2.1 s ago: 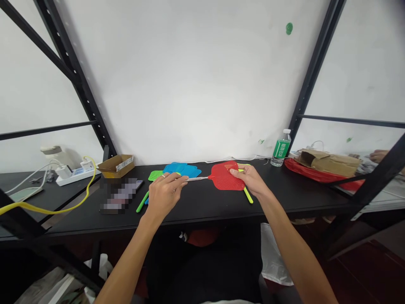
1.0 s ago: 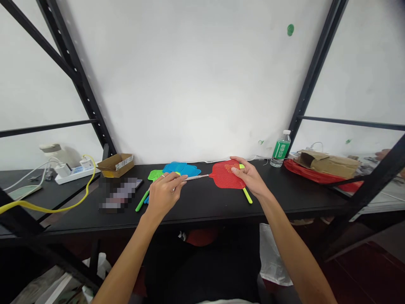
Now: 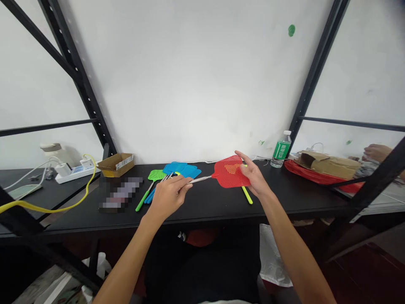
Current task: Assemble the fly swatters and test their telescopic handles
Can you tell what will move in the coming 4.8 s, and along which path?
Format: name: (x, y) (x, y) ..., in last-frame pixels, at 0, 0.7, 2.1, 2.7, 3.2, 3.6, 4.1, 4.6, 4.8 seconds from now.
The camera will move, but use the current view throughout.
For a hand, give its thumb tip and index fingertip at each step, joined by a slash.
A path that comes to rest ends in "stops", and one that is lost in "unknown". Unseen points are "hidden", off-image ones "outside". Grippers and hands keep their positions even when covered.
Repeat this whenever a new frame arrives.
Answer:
red fly swatter: (228, 172) (232, 159) (240, 156) (227, 161) (224, 165) (223, 165) (224, 163) (228, 164) (227, 167)
left hand: (189, 184)/(193, 180) (211, 191)/(213, 199) (207, 191)/(204, 205) (208, 190)/(211, 199) (203, 189)/(199, 201) (201, 189)/(201, 199) (207, 189)/(208, 199) (210, 192)/(211, 199) (209, 192)/(207, 202)
right hand: (243, 163)/(236, 152) (220, 172)/(214, 178) (233, 164)/(225, 167) (222, 171)/(218, 177) (218, 173)/(217, 184) (217, 175)/(217, 185) (207, 182)/(202, 186) (213, 177)/(207, 186) (212, 178)/(208, 187)

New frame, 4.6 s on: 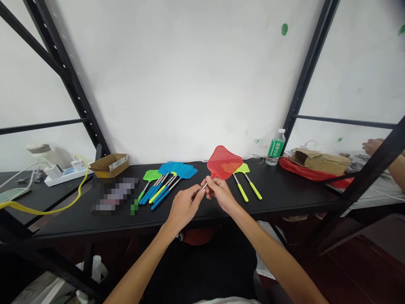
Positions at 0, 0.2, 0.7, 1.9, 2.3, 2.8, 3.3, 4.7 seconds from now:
red fly swatter: (223, 163) (222, 165) (239, 158) (241, 159) (242, 158) (242, 159) (243, 160) (244, 165)
left hand: (206, 191)/(206, 198) (204, 191)/(203, 201) (204, 193)/(202, 202) (200, 190)/(197, 199) (200, 189)/(197, 199) (198, 189)/(196, 197) (195, 191)/(194, 194) (185, 179)/(179, 195)
right hand: (208, 176)/(203, 186) (208, 177)/(203, 186) (225, 165)/(222, 172) (220, 168)/(215, 176) (222, 166)/(216, 175) (223, 166)/(218, 174) (226, 164)/(221, 172) (227, 162)/(220, 171)

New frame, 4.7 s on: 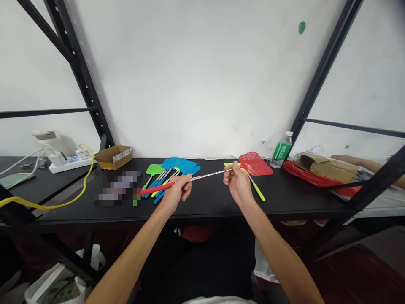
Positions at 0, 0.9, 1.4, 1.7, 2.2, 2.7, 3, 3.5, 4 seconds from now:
red fly swatter: (254, 165) (266, 163) (274, 165) (269, 165) (277, 165) (278, 165) (269, 164) stops
left hand: (192, 175)/(185, 191) (169, 169)/(160, 184) (156, 166)/(149, 182) (149, 163)/(147, 179) (140, 165)/(135, 178) (134, 164)/(130, 178) (123, 163)/(125, 178) (130, 163)/(131, 175) (153, 163)/(152, 177)
right hand: (236, 161)/(227, 169) (249, 156)/(242, 163) (258, 157)/(252, 164) (253, 158)/(246, 164) (263, 157)/(256, 164) (263, 157)/(257, 164) (254, 157)/(247, 162) (247, 159)/(242, 163) (245, 160)/(241, 164)

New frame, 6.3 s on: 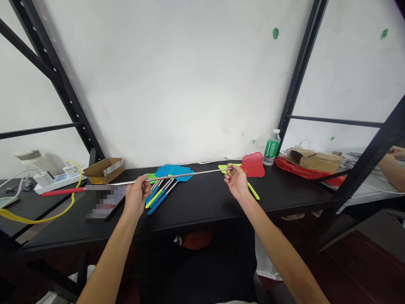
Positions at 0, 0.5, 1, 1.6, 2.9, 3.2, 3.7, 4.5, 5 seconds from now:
red fly swatter: (253, 165) (252, 165) (256, 164) (257, 164) (249, 168) (258, 165) (264, 165) (272, 161) (284, 160)
left hand: (149, 175)/(145, 186) (149, 175)/(145, 185) (155, 176)/(152, 185) (152, 173)/(148, 190) (164, 179)/(164, 195) (146, 175)/(149, 191) (142, 178)/(140, 191) (144, 174)/(144, 191) (157, 177)/(146, 194)
right hand: (232, 166)/(230, 167) (233, 165)/(231, 166) (237, 165)/(235, 166) (243, 163)/(241, 163) (239, 164)/(226, 166) (249, 160)/(239, 160) (256, 160)/(244, 162) (265, 155)/(250, 155) (279, 154)/(266, 158)

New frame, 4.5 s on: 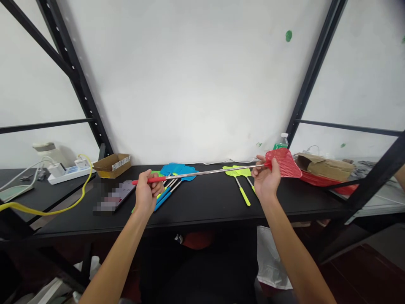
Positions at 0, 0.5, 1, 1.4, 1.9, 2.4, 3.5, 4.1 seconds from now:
red fly swatter: (282, 164) (295, 163) (301, 165) (268, 165) (262, 163) (257, 162) (226, 165) (229, 169)
left hand: (152, 171)/(152, 186) (164, 174)/(153, 190) (170, 175)/(162, 193) (196, 185)/(190, 205) (205, 189)/(198, 210) (206, 190)/(202, 210) (234, 191)/(236, 188) (240, 192)/(240, 192)
right hand: (274, 158)/(258, 157) (288, 157)/(275, 161) (293, 157)/(280, 164) (260, 163)/(245, 170) (254, 162)/(241, 170) (250, 165)/(233, 172) (305, 151)/(302, 146) (327, 148)/(320, 144)

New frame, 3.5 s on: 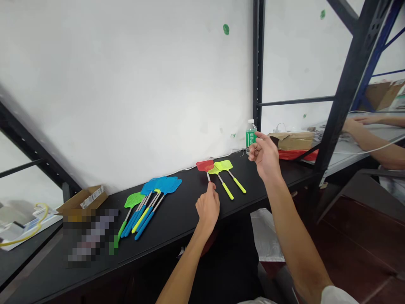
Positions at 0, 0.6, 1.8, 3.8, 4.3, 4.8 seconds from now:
blue fly swatter: (170, 185) (170, 185) (170, 185) (170, 185) (169, 186) (180, 176)
right hand: (256, 139)/(256, 135) (272, 132)/(267, 130) unknown

